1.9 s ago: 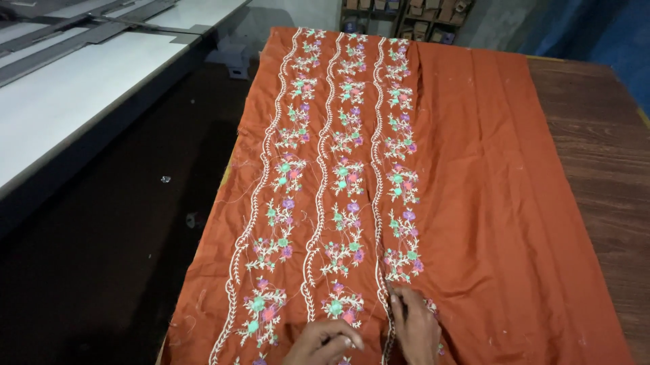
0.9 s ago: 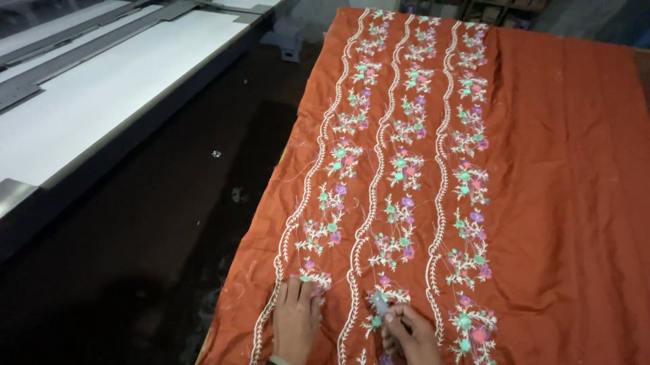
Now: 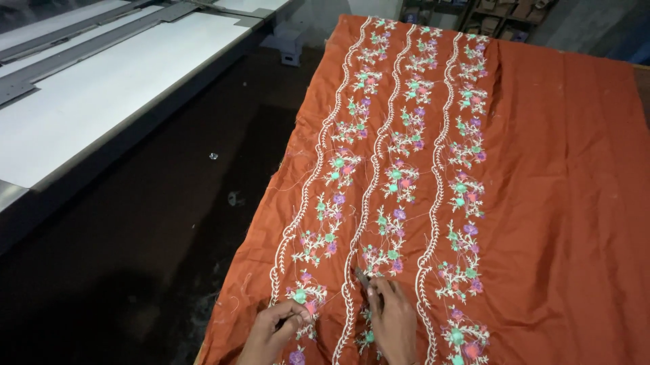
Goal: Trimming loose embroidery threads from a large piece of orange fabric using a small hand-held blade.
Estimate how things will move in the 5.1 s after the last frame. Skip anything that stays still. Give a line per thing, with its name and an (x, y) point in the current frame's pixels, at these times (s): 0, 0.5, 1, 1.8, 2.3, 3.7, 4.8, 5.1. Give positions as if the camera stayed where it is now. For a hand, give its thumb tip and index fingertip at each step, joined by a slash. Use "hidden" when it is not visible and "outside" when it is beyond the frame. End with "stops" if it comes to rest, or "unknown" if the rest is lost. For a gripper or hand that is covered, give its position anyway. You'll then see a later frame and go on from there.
small metal blade: (364, 280) (322, 298) (296, 329) (380, 312) (347, 270) (340, 274) (314, 235) (315, 231)
left hand: (303, 314)/(311, 321) (221, 312)/(227, 310) (180, 320)/(192, 314) (303, 288)/(302, 287) (296, 294)/(297, 293) (287, 281)/(294, 261) (288, 272)/(289, 275) (291, 266)/(293, 272)
right hand: (372, 290)/(370, 285) (326, 309)/(322, 311) (307, 336)/(300, 337) (383, 325)/(378, 325) (353, 279)/(347, 278) (344, 280)/(345, 295) (332, 238)/(318, 234) (321, 236)/(313, 233)

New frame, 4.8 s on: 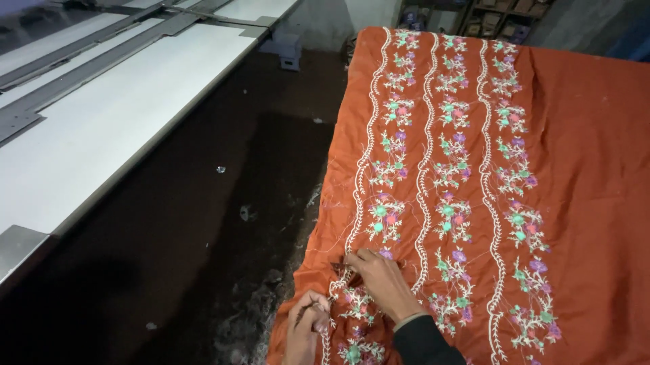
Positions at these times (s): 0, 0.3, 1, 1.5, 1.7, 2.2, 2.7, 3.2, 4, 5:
small metal blade: (345, 266) (346, 262) (349, 267) (369, 258) (371, 257) (347, 277) (387, 294) (372, 267) (359, 290) (441, 291)
loose white thread: hidden hidden hidden hidden (288, 272) (306, 302) (213, 240) hidden hidden hidden
left hand: (321, 308)/(324, 312) (325, 301)/(327, 307) (318, 296)/(309, 311) (299, 292)/(300, 300) (265, 264)/(257, 289) (300, 260)/(290, 279) (233, 252)/(217, 219) (349, 285)/(351, 283) (344, 281)/(347, 282) (221, 273)/(191, 240)
right hand: (364, 267)/(349, 264) (354, 267)/(344, 264) (368, 270)/(352, 273) (375, 266)/(376, 258) (378, 262)/(378, 255) (353, 286)/(350, 290) (391, 307)/(383, 305) (378, 277)/(372, 287) (365, 293)/(361, 303) (440, 307)/(437, 298)

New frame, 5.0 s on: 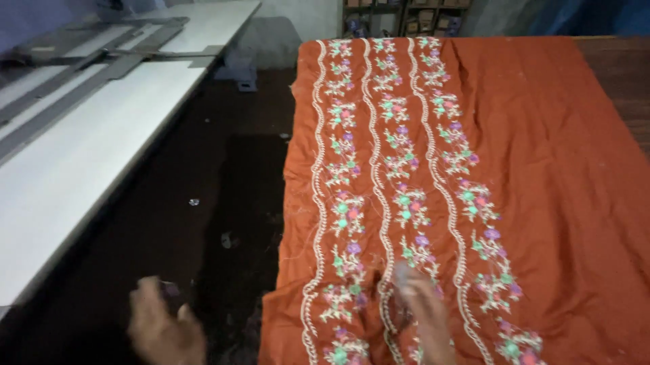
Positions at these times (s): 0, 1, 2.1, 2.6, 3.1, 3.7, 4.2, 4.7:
small metal blade: (403, 277) (622, 353) (533, 295) (499, 334) (498, 340) (487, 288) (484, 290) (527, 283)
left hand: (188, 306)/(149, 278) (363, 363)/(349, 329) (499, 319)/(499, 328) (485, 310)/(489, 321) (461, 296)/(466, 305) (458, 314)/(465, 321) (461, 317)/(469, 325) (367, 338)/(374, 359)
right hand: (405, 292)/(401, 284) (626, 358)/(624, 359) (539, 299)/(543, 307) (508, 339)/(512, 350) (513, 352)/(510, 358) (496, 289)/(501, 300) (491, 290)/(497, 299) (534, 294)/(529, 294)

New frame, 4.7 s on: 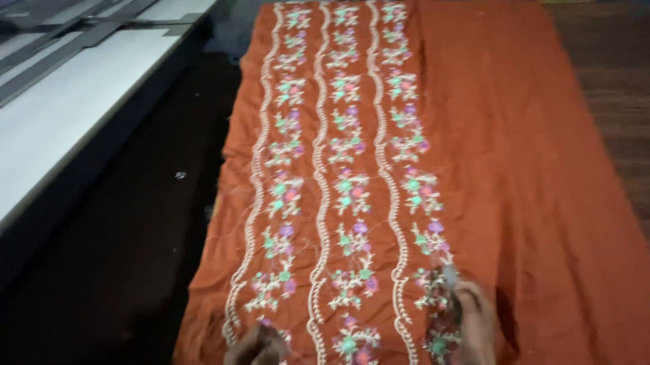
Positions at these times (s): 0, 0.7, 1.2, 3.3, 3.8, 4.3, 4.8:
small metal blade: (450, 278) (373, 304) (338, 289) hidden hidden hidden (414, 215)
orange embroidered fabric: (408, 193) (408, 193) (408, 193) (408, 193) (400, 193) (399, 158) (399, 158)
left hand: (266, 328)/(272, 349) (320, 314)/(326, 310) (321, 336)/(325, 341) (189, 345)/(186, 319) (211, 335)/(201, 311) (267, 315)/(281, 286) (329, 263)/(334, 265)
right hand: (455, 290)/(450, 289) (375, 308)/(369, 318) (341, 288)/(346, 304) unknown

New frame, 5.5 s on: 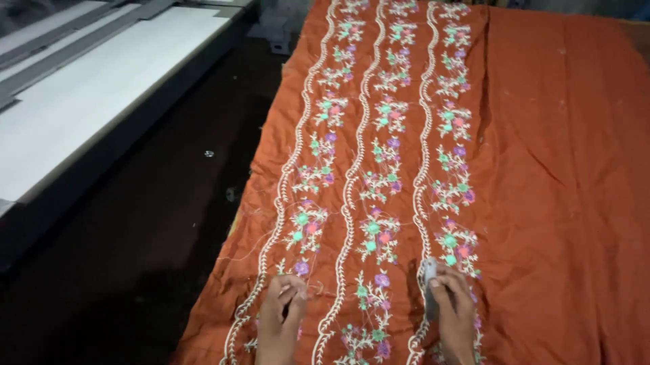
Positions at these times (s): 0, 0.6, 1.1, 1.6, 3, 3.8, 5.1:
small metal blade: (430, 277) (377, 248) (376, 263) (420, 275) (549, 310) (440, 224) (431, 220)
long white thread: (313, 274) hidden hidden (82, 325) hidden hidden hidden
left hand: (302, 288)/(302, 291) (243, 322)/(243, 335) unknown
right hand: (434, 281)/(428, 283) (380, 252)/(373, 260) (377, 271)/(370, 270) (423, 275)/(418, 281) (551, 313)/(538, 311) (445, 226)/(438, 229) (434, 217)/(432, 221)

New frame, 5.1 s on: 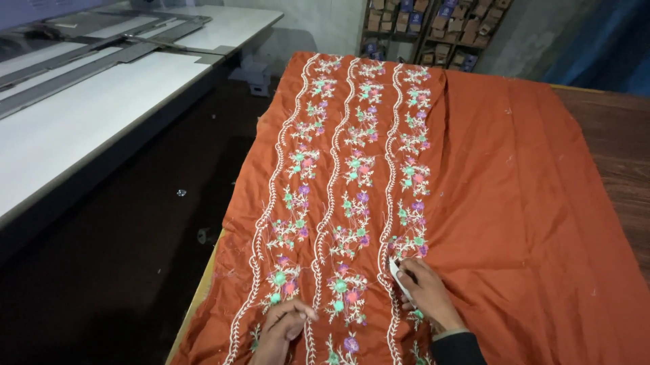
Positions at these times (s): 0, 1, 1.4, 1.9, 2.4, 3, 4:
small metal blade: (397, 274) (407, 250) (407, 262) (433, 267) (322, 330) (366, 271) (331, 262)
left hand: (303, 312)/(315, 312) (365, 279)/(378, 287) (344, 291)/(359, 294) (272, 289)/(291, 279) (229, 295)/(247, 283) (280, 278)/(282, 270) (282, 271)/(293, 278)
right hand: (399, 271)/(398, 274) (413, 256)/(418, 266) (413, 262)/(408, 265) (430, 270)/(428, 276) (329, 332)/(328, 342) (369, 279)/(360, 283) (336, 262)/(334, 268)

